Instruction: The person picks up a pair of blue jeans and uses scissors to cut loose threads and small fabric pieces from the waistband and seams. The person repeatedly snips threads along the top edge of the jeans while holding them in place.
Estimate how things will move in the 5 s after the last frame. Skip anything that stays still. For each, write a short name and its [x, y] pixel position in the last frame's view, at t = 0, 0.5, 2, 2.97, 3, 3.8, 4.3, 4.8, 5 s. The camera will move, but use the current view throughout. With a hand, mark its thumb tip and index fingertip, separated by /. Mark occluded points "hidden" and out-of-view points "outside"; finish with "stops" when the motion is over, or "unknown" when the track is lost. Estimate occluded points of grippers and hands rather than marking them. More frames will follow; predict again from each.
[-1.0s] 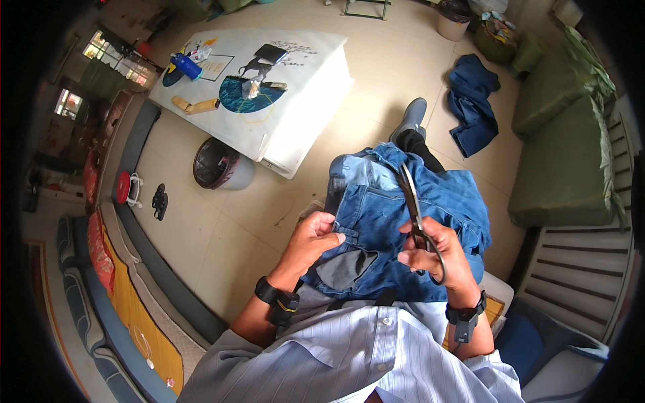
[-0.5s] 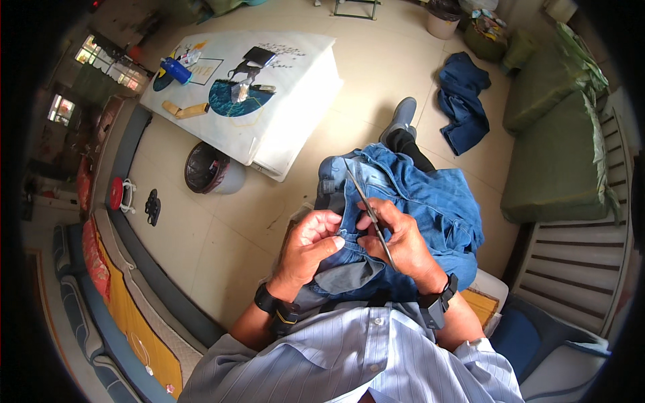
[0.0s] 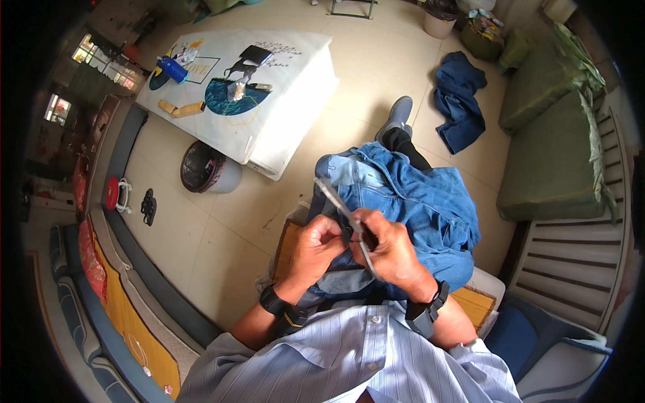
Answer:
black-handled metal scissors: [353, 224] [348, 242] [368, 215] [362, 212] [362, 210] [370, 203] [392, 204] [416, 204] [402, 207]
light blue faded jeans: [405, 209] [399, 215] [415, 214] [412, 217] [412, 217] [424, 223] [443, 232] [459, 235] [439, 217]
left hand: [345, 241]/[340, 235] [343, 249]/[343, 242] [349, 247]/[352, 229] [352, 243]/[346, 227] [353, 243]/[347, 227] [340, 243]/[341, 233] [352, 248]/[347, 237] [368, 240]/[367, 221] [365, 233]/[364, 223]
right hand: [352, 247]/[352, 220] [353, 262]/[345, 235] [357, 241]/[355, 221] [353, 232]/[352, 216] [354, 231]/[352, 214] [356, 233]/[356, 211] [374, 234]/[374, 209] [393, 238]/[401, 210] [385, 231]/[386, 211]

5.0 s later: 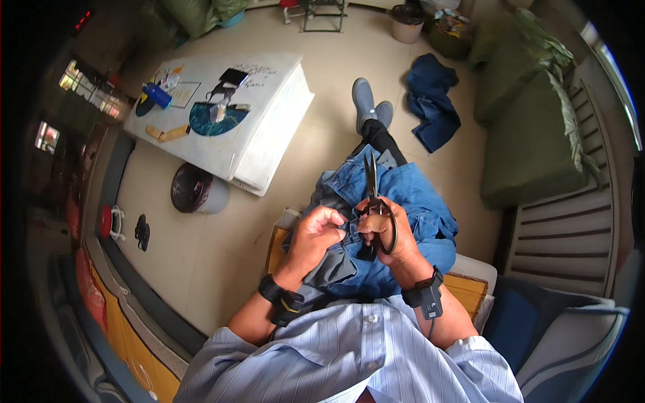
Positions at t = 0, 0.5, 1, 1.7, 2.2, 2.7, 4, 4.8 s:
black-handled metal scissors: [374, 201] [359, 203] [358, 202] [357, 205] [355, 205] [368, 209] [335, 237] [351, 218]
light blue faded jeans: [411, 207] [392, 203] [392, 201] [393, 202] [392, 200] [389, 196] [376, 199] [377, 199]
left hand: [342, 231]/[340, 221] [341, 232]/[333, 225] [340, 231]/[332, 230] [338, 231]/[338, 222] [338, 233]/[338, 229] [341, 233]/[337, 225] [334, 230]/[336, 231] [348, 243]/[344, 234]
right hand: [360, 225]/[360, 208] [344, 220]/[348, 205] [347, 223]/[349, 208] [348, 225]/[348, 212] [350, 228]/[346, 214] [356, 233]/[357, 216] [349, 243]/[338, 224] [348, 238]/[349, 224]

